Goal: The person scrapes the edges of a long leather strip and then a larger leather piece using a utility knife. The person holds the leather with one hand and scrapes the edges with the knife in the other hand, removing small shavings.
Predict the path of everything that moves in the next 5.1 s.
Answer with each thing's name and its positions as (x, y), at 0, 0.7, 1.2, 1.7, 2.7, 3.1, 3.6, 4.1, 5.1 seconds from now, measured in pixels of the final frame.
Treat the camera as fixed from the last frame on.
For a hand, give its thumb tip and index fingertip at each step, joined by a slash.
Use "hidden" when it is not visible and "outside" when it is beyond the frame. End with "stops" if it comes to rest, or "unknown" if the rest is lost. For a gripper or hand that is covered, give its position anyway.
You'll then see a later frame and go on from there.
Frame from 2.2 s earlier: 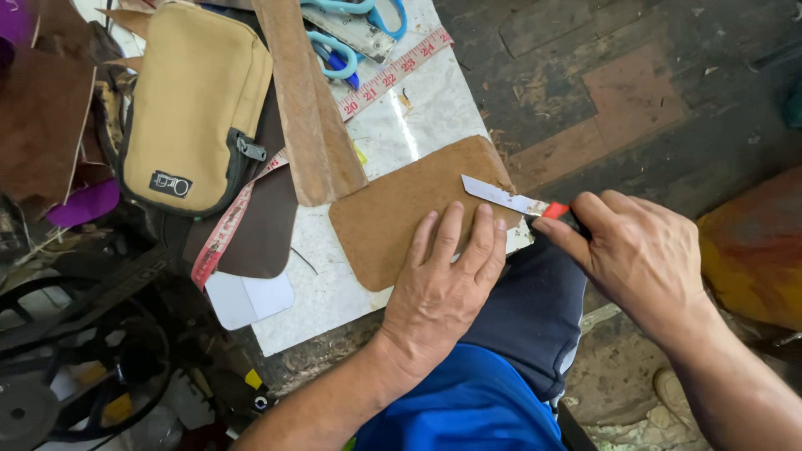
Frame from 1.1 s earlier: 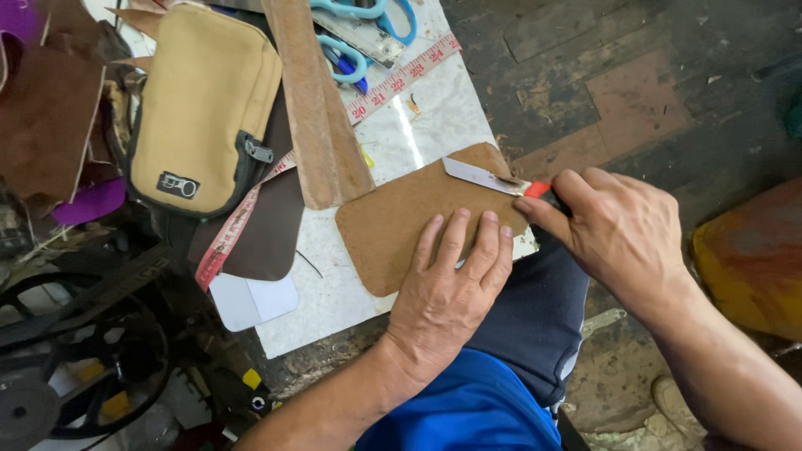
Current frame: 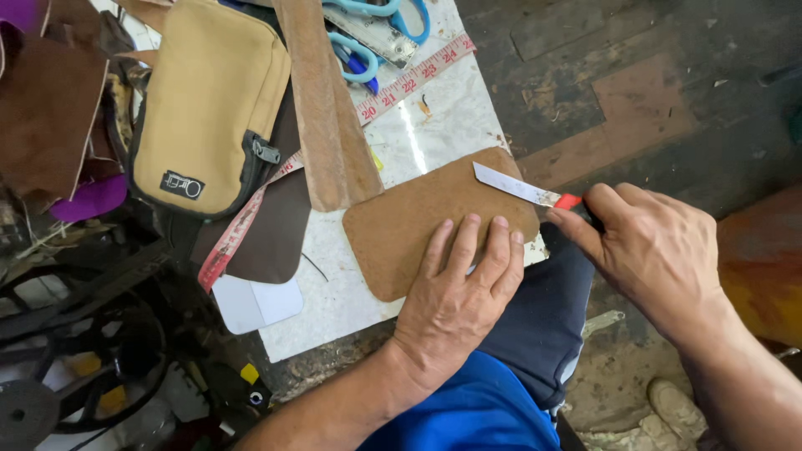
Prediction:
utility knife with red and black handle: (558, 200) (546, 185) (534, 175) (533, 170) (534, 129) (606, 179) (583, 241) (606, 259) (575, 256)
rounded rectangular tan leather piece: (436, 219) (437, 218) (438, 218) (436, 219) (436, 225) (467, 209) (483, 245) (418, 219) (443, 196)
left hand: (497, 263)/(517, 235) (498, 266)/(518, 235) (498, 265)/(517, 235) (497, 263)/(515, 235) (496, 272)/(515, 244) (505, 309)/(539, 256) (503, 321)/(524, 296) (445, 317)/(446, 277) (475, 279)/(516, 250)
right hand: (553, 212)/(609, 228) (541, 200)/(595, 212) (530, 187)/(585, 201) (529, 183)/(587, 195) (530, 141)/(572, 151) (613, 179)/(578, 201) (588, 255)/(588, 263) (607, 277)/(598, 277) (568, 269)/(603, 276)

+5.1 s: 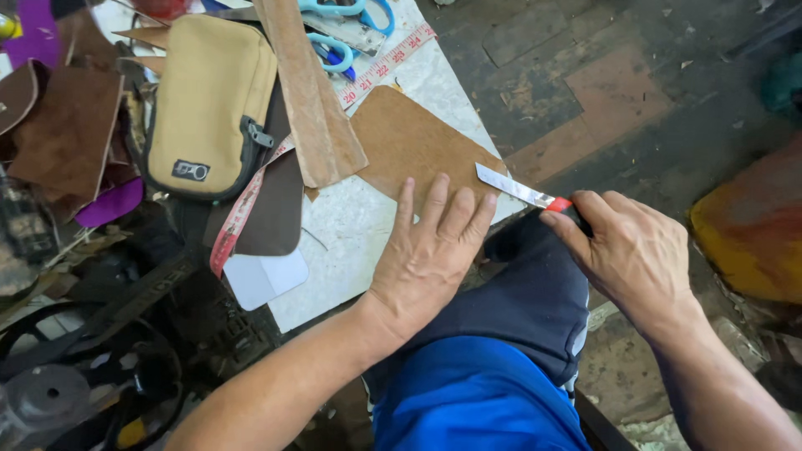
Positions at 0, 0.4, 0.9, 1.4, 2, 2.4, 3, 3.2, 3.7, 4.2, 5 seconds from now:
utility knife with red and black handle: (551, 203) (533, 188) (531, 185) (533, 184) (533, 175) (539, 151) (536, 199) (546, 202) (537, 192) (527, 179) (534, 183)
rounded rectangular tan leather piece: (421, 157) (421, 150) (417, 148) (416, 150) (421, 152) (426, 151) (430, 146) (429, 148) (431, 147) stops
left hand: (460, 230)/(492, 196) (467, 224)/(488, 195) (472, 217)/(488, 193) (470, 219)/(487, 195) (467, 226)/(490, 199) (467, 231)/(494, 207) (474, 229)/(497, 204) stops
right hand: (546, 214)/(580, 218) (530, 201)/(574, 211) (528, 197)/(572, 202) (530, 195)/(571, 199) (529, 185)/(574, 191) (539, 162)/(584, 179) (538, 209)/(578, 216) (543, 210)/(585, 220) (537, 203)/(579, 208) (526, 190)/(574, 200) (535, 194)/(583, 200)

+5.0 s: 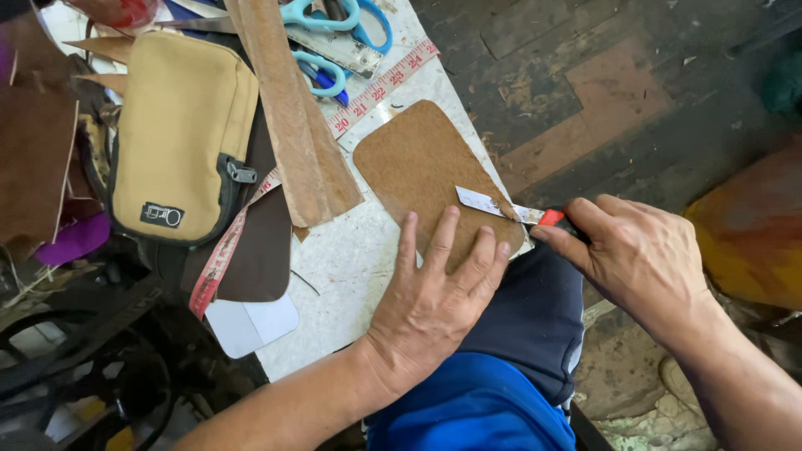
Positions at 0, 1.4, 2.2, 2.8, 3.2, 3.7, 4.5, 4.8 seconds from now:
utility knife with red and black handle: (540, 217) (498, 153) (535, 205) (538, 201) (521, 190) (505, 170) (506, 159) (499, 154)
rounded rectangular tan leather piece: (437, 188) (437, 187) (471, 235) stops
right hand: (541, 229)/(591, 238) (496, 161)/(544, 164) (534, 216)/(583, 225) (538, 216)/(595, 225) (522, 204)/(578, 209) (504, 187)/(560, 184) (505, 175)/(563, 175) (496, 169)/(552, 168)

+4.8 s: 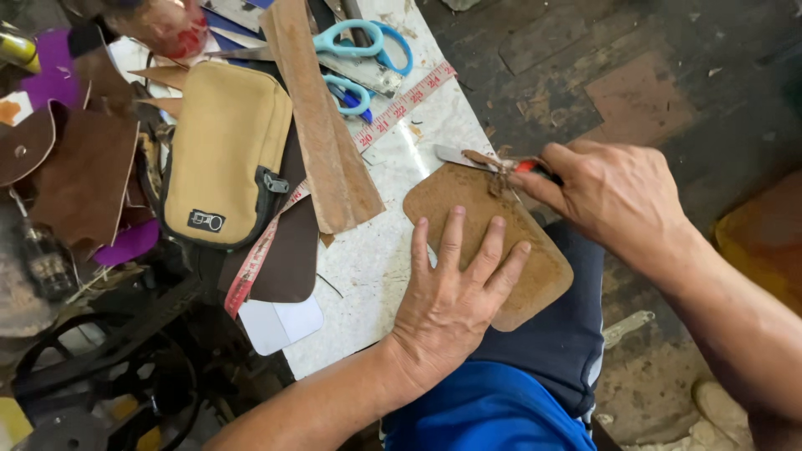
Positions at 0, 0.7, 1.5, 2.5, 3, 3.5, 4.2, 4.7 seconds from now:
utility knife with red and black handle: (516, 165) (558, 203) (563, 261) (561, 250) (561, 248) (564, 244) (568, 228) (556, 239)
rounded rectangular tan leather piece: (487, 241) (469, 218) (452, 215) (451, 204) (452, 207) (452, 203) (452, 206) (452, 198)
left hand: (498, 278)/(525, 245) (493, 330)/(507, 254) (475, 296)/(515, 266) (485, 292)/(519, 262) (486, 290)/(518, 263) (485, 293)/(519, 263) (483, 287)/(519, 261) (487, 286)/(519, 257)
right hand: (514, 180)/(569, 179) (562, 195)/(562, 226) (561, 276)/(602, 283) (560, 264)/(610, 280) (559, 259)/(609, 274) (561, 258)/(612, 269) (568, 241)/(619, 251) (559, 253)/(612, 262)

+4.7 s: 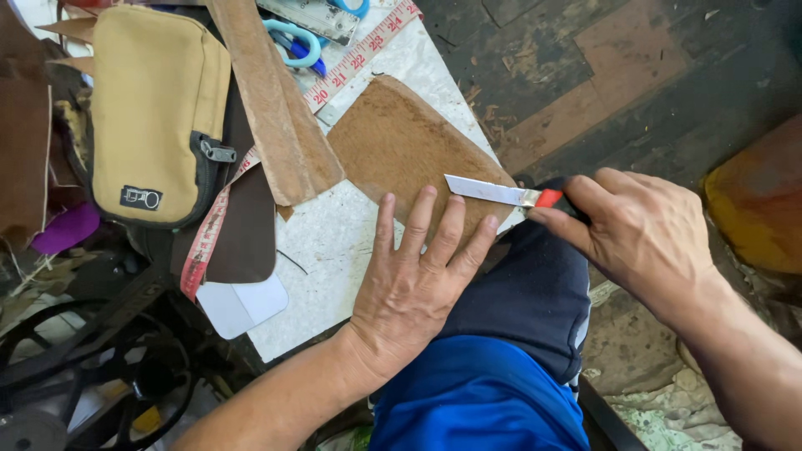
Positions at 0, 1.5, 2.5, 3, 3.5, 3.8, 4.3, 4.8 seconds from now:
utility knife with red and black handle: (536, 198) (569, 184) (571, 204) (563, 210) (544, 198) (546, 199) (537, 180) (533, 186)
rounded rectangular tan leather piece: (417, 158) (385, 213) (428, 154) (429, 151) stops
left hand: (459, 253)/(493, 219) (420, 322)/(427, 280) (471, 253)/(489, 211) (478, 248)/(498, 214) (484, 243)/(497, 215) stops
right hand: (539, 214)/(595, 220) (579, 200)/(616, 225) (567, 231)/(601, 211) (553, 218)/(613, 237) (542, 209)/(603, 227) (541, 208)/(603, 225) (536, 191)/(595, 206) (532, 197)/(592, 212)

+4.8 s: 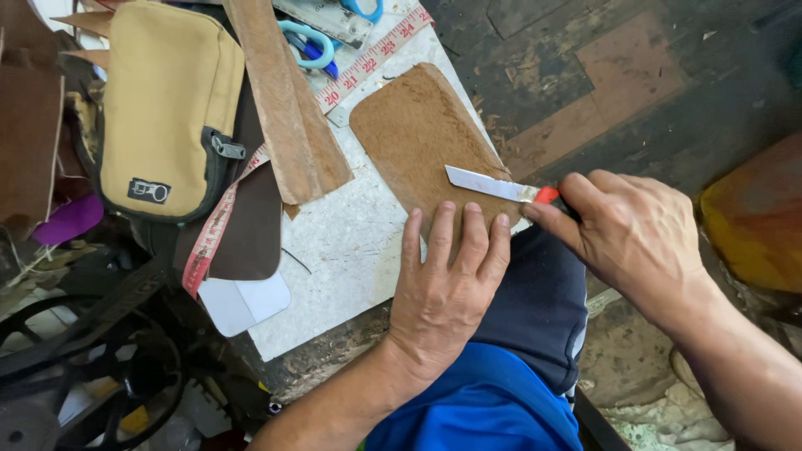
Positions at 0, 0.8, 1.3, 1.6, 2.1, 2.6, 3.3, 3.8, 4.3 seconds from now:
utility knife with red and black handle: (535, 194) (532, 178) (534, 192) (543, 196) (530, 182) (522, 176) (524, 153) (545, 187) (532, 175)
right hand: (534, 204)/(592, 222) (530, 194)/(585, 205) (530, 205)/(591, 216) (539, 207)/(594, 219) (527, 196)/(587, 207) (520, 188)/(577, 197) (521, 166)/(578, 176) (542, 194)/(600, 211) (528, 187)/(586, 199)

